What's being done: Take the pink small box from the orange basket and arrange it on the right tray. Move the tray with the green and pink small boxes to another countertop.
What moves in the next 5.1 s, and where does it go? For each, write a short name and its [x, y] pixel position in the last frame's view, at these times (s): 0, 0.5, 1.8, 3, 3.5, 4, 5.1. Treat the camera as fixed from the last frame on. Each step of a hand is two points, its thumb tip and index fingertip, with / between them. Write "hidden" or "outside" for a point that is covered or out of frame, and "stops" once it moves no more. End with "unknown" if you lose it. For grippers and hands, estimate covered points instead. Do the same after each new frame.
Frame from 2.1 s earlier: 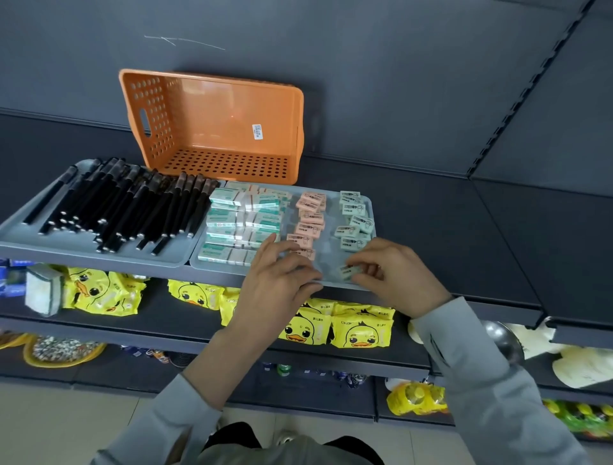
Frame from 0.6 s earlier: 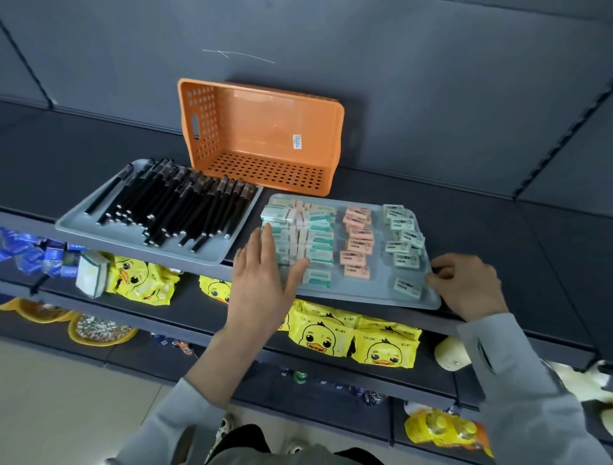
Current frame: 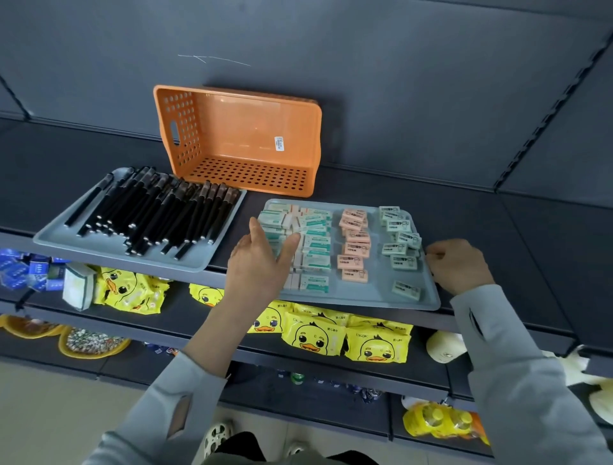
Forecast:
blue tray of green and pink small boxes: [343, 253] [347, 252] [310, 300] outside outside outside outside
left hand: [295, 235]/[251, 215] [283, 219]/[268, 242] [233, 240]/[245, 247] outside outside outside outside
right hand: [434, 258]/[427, 266] [433, 252]/[427, 244] [423, 299]/[413, 300] outside outside outside outside

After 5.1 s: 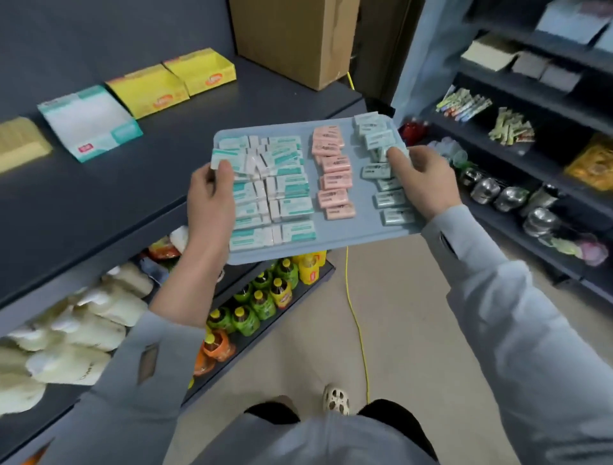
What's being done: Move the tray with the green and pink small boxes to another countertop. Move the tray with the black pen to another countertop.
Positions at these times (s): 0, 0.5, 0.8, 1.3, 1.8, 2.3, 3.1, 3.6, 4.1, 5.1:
blue tray of green and pink small boxes: [314, 187] [260, 120] [240, 123] [227, 127] [226, 128] [231, 125] stops
left hand: [223, 161]/[224, 167] [166, 100]/[174, 122] [156, 119]/[170, 139] [153, 125]/[159, 156] [152, 128]/[141, 155] [120, 182]/[118, 181] outside unknown
right hand: [390, 147]/[394, 153] [317, 71]/[324, 81] [283, 76]/[291, 87] [261, 87]/[279, 103] [264, 89]/[276, 98] [194, 105]/[184, 96] outside outside unknown

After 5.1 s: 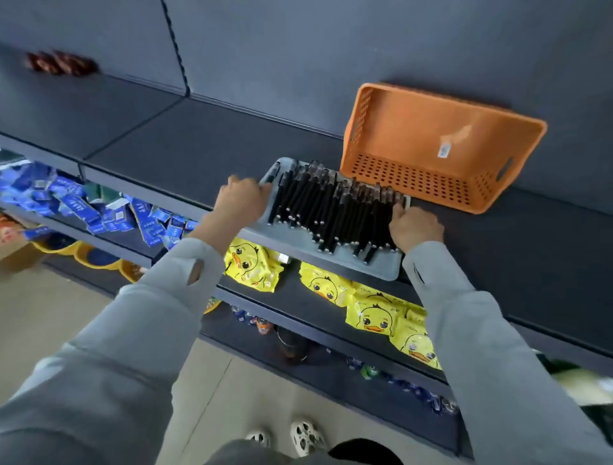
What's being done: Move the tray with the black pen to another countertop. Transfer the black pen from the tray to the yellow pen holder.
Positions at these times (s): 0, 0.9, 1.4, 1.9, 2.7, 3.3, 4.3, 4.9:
blue tray of black pens: [326, 217] [327, 298] [399, 438] outside outside outside outside outside
left hand: [260, 179]/[251, 195] [234, 272]/[234, 266] [310, 387]/[304, 358] outside/[539, 455] outside outside outside outside
right hand: [400, 203]/[405, 229] [404, 287]/[423, 280] outside outside outside unknown

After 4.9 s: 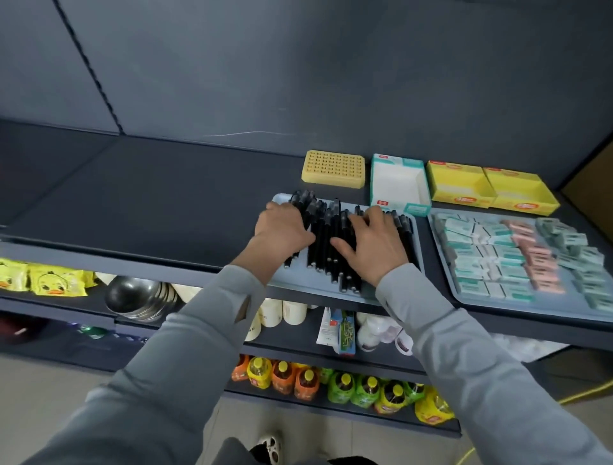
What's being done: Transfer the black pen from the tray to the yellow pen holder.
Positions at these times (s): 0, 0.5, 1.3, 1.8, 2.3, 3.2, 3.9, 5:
bunch of black pens: [299, 219] [289, 176] [291, 165] [278, 151] [284, 142] [281, 137] [297, 134] [304, 134]
black pen: hidden hidden [316, 153] [320, 118] [314, 122] [311, 113] stops
black pen: hidden hidden hidden hidden hidden [302, 84] [295, 66] [295, 66]
left hand: [309, 233]/[286, 222] [295, 198]/[287, 188] [306, 183]/[301, 168] [293, 158]/[286, 158] [296, 149]/[294, 148] [295, 145]/[291, 142] [312, 138]/[311, 136] [317, 140]/[320, 136]
right hand: [334, 236]/[354, 215] [338, 229]/[353, 205] [321, 143]/[326, 144] [326, 105]/[326, 105] [319, 117]/[323, 109] [329, 107]/[331, 114] [323, 117]/[325, 123] [323, 113]/[321, 121]

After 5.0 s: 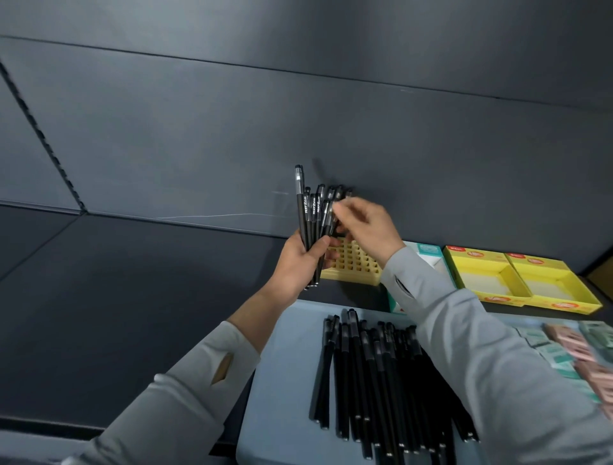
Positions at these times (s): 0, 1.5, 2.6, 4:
bunch of black pens: [311, 228] [306, 226] [304, 230] [298, 234]
left hand: [327, 237]/[330, 230] [315, 245]/[312, 238] [311, 231]/[312, 244] [310, 237]/[310, 238]
right hand: [334, 206]/[331, 214] [353, 198]/[357, 189] [360, 208]/[362, 216] [374, 201]/[378, 203]

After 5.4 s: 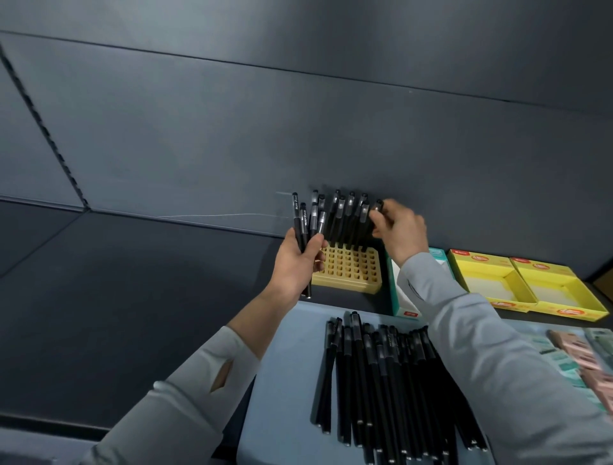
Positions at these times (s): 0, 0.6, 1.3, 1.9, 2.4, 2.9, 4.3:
bunch of black pens: [307, 235] [311, 231] [305, 228] [312, 230] [269, 229] [281, 230] [300, 230]
black pen: hidden [365, 227] [388, 220] hidden hidden [381, 208] [381, 208]
black pen: hidden hidden hidden [326, 225] [339, 210] [323, 221] hidden
left hand: [318, 235]/[316, 237] [327, 231]/[327, 232] [313, 233]/[312, 235] [321, 235]/[326, 236] [278, 231]/[284, 225] [289, 235]/[297, 229] [307, 234]/[317, 234]
right hand: [374, 210]/[377, 219] [385, 202]/[388, 205] [393, 200]/[396, 199] [331, 212]/[335, 220] [346, 196]/[348, 202] [324, 210]/[327, 215] [324, 204]/[330, 215]

